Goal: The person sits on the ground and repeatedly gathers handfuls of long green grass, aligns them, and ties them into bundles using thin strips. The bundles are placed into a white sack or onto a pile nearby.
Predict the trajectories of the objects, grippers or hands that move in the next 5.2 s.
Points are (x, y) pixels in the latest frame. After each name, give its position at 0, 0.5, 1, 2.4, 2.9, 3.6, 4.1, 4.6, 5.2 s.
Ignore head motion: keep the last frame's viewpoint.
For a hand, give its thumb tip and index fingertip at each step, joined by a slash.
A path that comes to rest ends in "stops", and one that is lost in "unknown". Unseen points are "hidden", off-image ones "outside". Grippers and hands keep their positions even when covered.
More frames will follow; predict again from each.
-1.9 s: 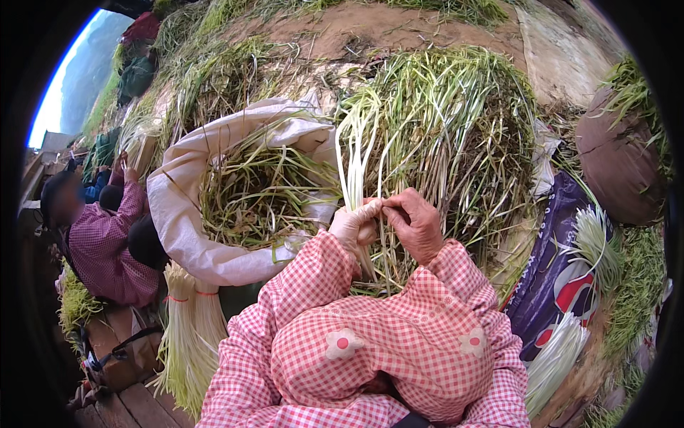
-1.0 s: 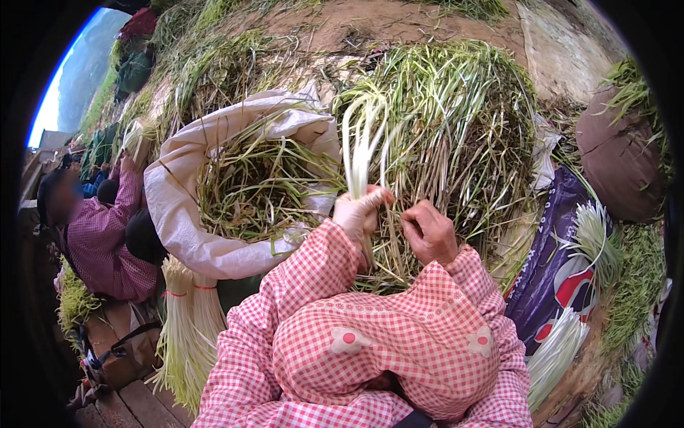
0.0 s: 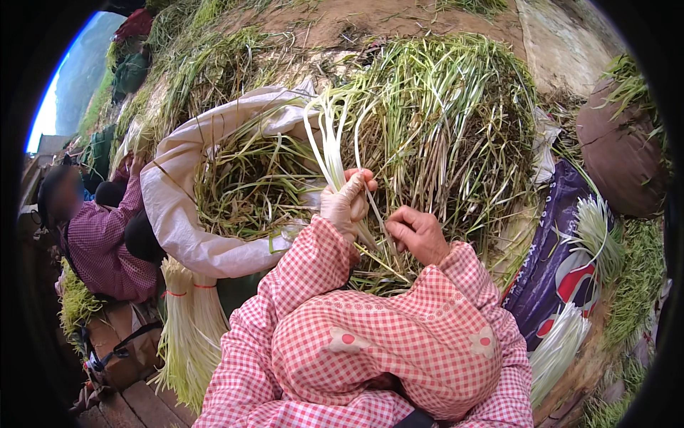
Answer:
bunch of peeled pale stalks: (333, 160) (321, 160) (321, 163) (353, 164) (353, 164) (364, 166) (334, 166) (316, 156) (310, 149)
left hand: (356, 171)/(362, 170) (351, 166)/(350, 168) (351, 169)/(349, 172) (378, 186)/(378, 182) (378, 184)/(380, 180) (387, 194)/(385, 194) (357, 176)/(359, 181) (337, 165)/(343, 171) (330, 166)/(337, 168)
right hand: (390, 228)/(390, 231) (412, 233)/(417, 230) (373, 232)/(376, 221) (392, 222)/(392, 223) (396, 219)/(397, 221) (424, 203)/(417, 205) (455, 263)/(454, 258) (415, 212)/(417, 212) (468, 184)/(466, 171)

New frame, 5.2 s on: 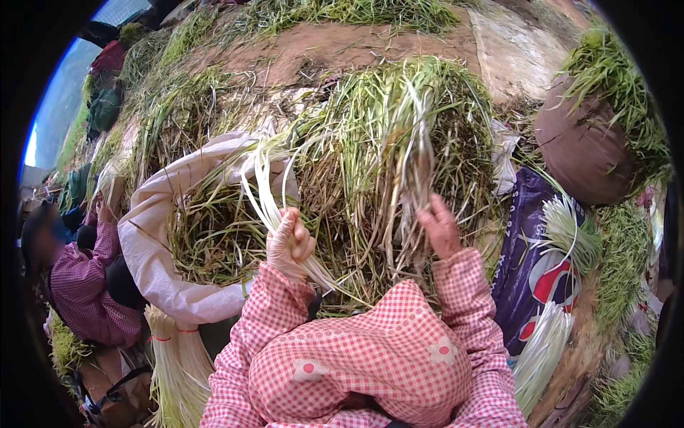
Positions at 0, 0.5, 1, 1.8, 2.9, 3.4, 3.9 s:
bunch of peeled pale stalks: (269, 198) (287, 199) (306, 206) (286, 208) (295, 205) (325, 212) (321, 213)
long green stalk: hidden (406, 208) (343, 229) (326, 225) (401, 215) (366, 207) (366, 206)
left hand: (289, 213)/(295, 214) (311, 220)/(319, 219) (332, 233)/(331, 228) (313, 226)/(310, 219) (321, 233)/(320, 224) (340, 244)/(342, 235) (340, 247)/(341, 228)
right hand: (425, 211)/(423, 198) (404, 255)/(402, 243) (363, 308)/(355, 294) (411, 269)/(410, 270) (379, 241)/(377, 233) (379, 233)/(372, 230) (357, 241)/(353, 233)

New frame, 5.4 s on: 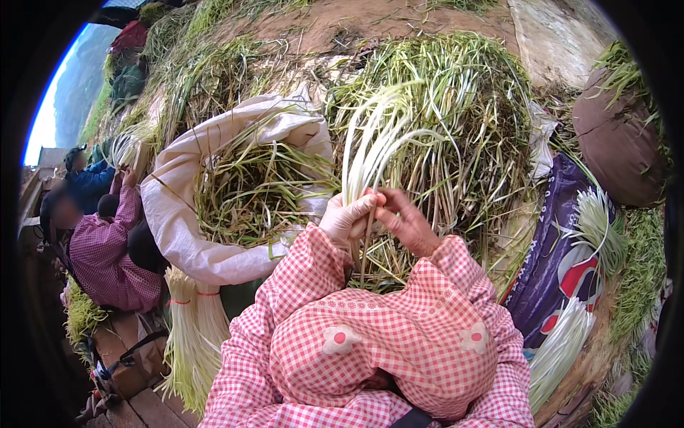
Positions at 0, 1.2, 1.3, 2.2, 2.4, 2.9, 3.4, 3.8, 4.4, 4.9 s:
bunch of peeled pale stalks: (358, 171) (295, 158) (241, 160) (349, 173) (340, 175) (296, 168) (301, 162) (353, 176) stops
long green stalk: (381, 171) (340, 206) hidden hidden hidden hidden hidden hidden hidden hidden
thin green stalk: hidden hidden (456, 158) (384, 194) (389, 188) (472, 189) hidden hidden hidden hidden
long green stalk: hidden hidden hidden hidden hidden hidden (440, 148) (386, 182) (384, 181) (374, 183)
left hand: (369, 197)/(374, 192) (318, 168)/(323, 175) (274, 164)/(285, 162) (374, 204)/(368, 197) (369, 201)/(363, 195) (323, 183)/(320, 172) (325, 178)/(330, 186) (361, 189)/(377, 196) (371, 204)/(372, 199) (375, 205)/(372, 201)
right hand: (378, 213)/(378, 190) (399, 216)/(396, 210) (432, 189)/(431, 188) (380, 223)/(381, 217) (386, 216)/(387, 215) (451, 228)/(450, 229) (449, 181)/(452, 183) (397, 213)/(392, 211) (378, 237)/(388, 231) (374, 231)/(381, 225)

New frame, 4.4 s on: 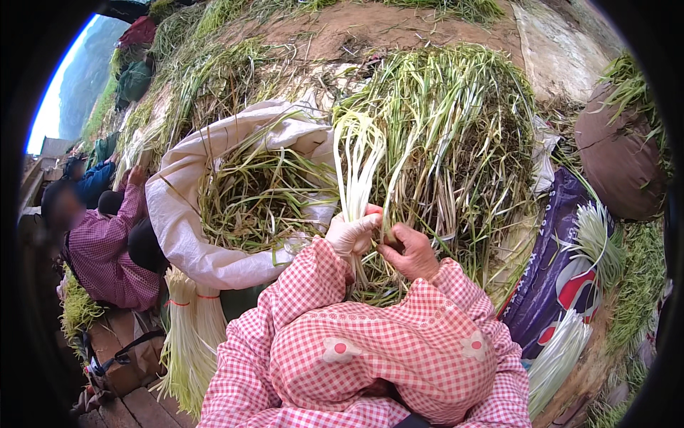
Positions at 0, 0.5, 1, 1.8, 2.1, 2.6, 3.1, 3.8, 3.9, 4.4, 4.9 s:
bunch of peeled pale stalks: (355, 187) (360, 188) (364, 189) (369, 192) (370, 190) (371, 192) (368, 194) (376, 195) (364, 192) (345, 184) (356, 187)
long green stalk: (390, 193) (380, 194) (408, 193) (410, 190) (397, 190) (402, 186) (403, 191) (409, 198) (400, 193) (369, 215) (379, 196)
left hand: (377, 215)/(378, 209) (381, 216)/(378, 211) (382, 220)/(381, 217) (386, 223)/(386, 211) (384, 220)/(383, 216) (388, 227)/(382, 222) (388, 230)/(381, 224) (391, 232)/(384, 225) (382, 223)/(378, 218) (362, 202)/(371, 203) (377, 215)/(382, 204)
right hand: (382, 247)/(392, 242) (378, 241)/(385, 236) (440, 193)/(431, 199) (397, 222)/(392, 220) (394, 234)/(397, 235) (406, 196)/(403, 201) (394, 219)/(399, 225) (423, 202)/(425, 203) (443, 194)/(444, 195) (395, 214)/(395, 207) (421, 191)/(419, 192)

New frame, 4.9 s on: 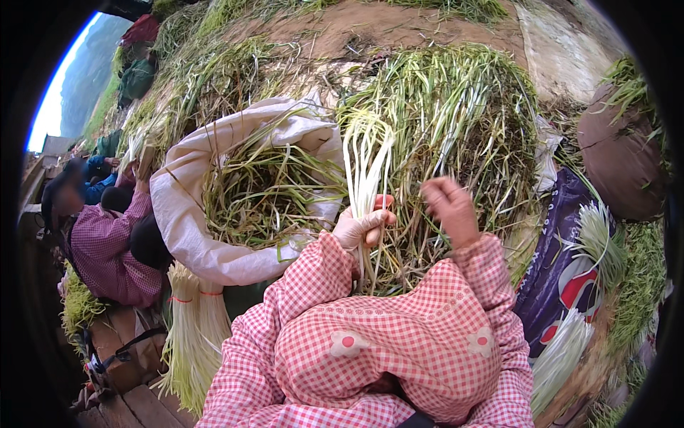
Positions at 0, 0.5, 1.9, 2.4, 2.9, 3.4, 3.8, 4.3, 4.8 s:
bunch of peeled pale stalks: (362, 184) (363, 183) (348, 181) (338, 179) (350, 180) (342, 179) (353, 179) (373, 187) (375, 187)
long green stalk: (385, 193) (382, 186) (374, 209) (368, 215) (378, 215) (372, 213) (373, 197) (397, 191) (393, 195)
left hand: (383, 212)/(388, 201) (381, 204)/(384, 203) (365, 197)/(368, 196) (359, 194)/(363, 200) (367, 193)/(373, 197) (356, 190)/(364, 190) (372, 204)/(377, 190) (387, 216)/(392, 212) (390, 217)/(394, 214)
right hand: (427, 188)/(425, 189) (386, 219)/(385, 218) (380, 230)/(383, 227) (386, 229)/(383, 233) (421, 203)/(415, 217) (385, 238)/(387, 239) (398, 223)/(396, 223) (399, 200)/(399, 200) (398, 198)/(399, 197)

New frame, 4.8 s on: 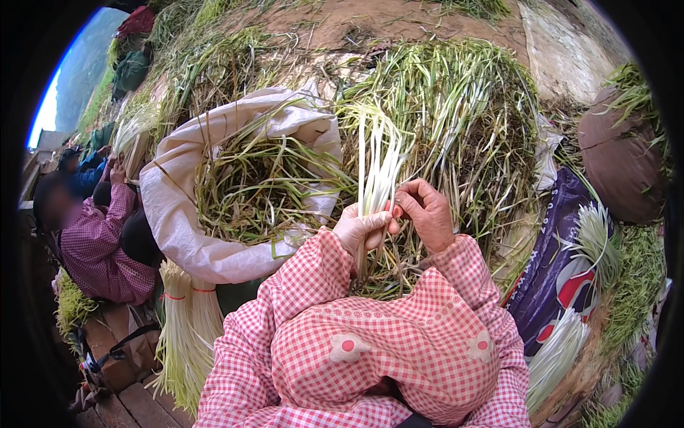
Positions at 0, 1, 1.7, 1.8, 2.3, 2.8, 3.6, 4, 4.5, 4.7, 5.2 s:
bunch of peeled pale stalks: (375, 182) (356, 177) (337, 174) (338, 174) (335, 173) (342, 174) (356, 179) (351, 178) (371, 186) (361, 183) (348, 177)
long green stalk: (393, 190) (377, 203) (367, 214) (370, 216) (366, 214) (374, 219) (377, 223) (376, 223) (389, 182) (378, 193) (368, 221)
left hand: (390, 213)/(395, 210) (371, 195)/(380, 195) (348, 185)/(358, 180) (351, 186)/(360, 181) (350, 185)/(358, 181) (357, 187)/(366, 188) (374, 197)/(377, 195) (368, 193)/(375, 191) (389, 210)/(390, 205) (380, 203)/(384, 199) (362, 191)/(368, 197)
right hand: (399, 194)/(399, 193) (401, 217)/(400, 218) (420, 238)/(418, 240) (396, 234)/(394, 233) (384, 236)/(387, 235) (406, 219)/(406, 227) (390, 233)/(391, 239) (394, 227)/(394, 235) (398, 226)/(400, 234) (421, 217)/(418, 228) (382, 247)/(386, 249)

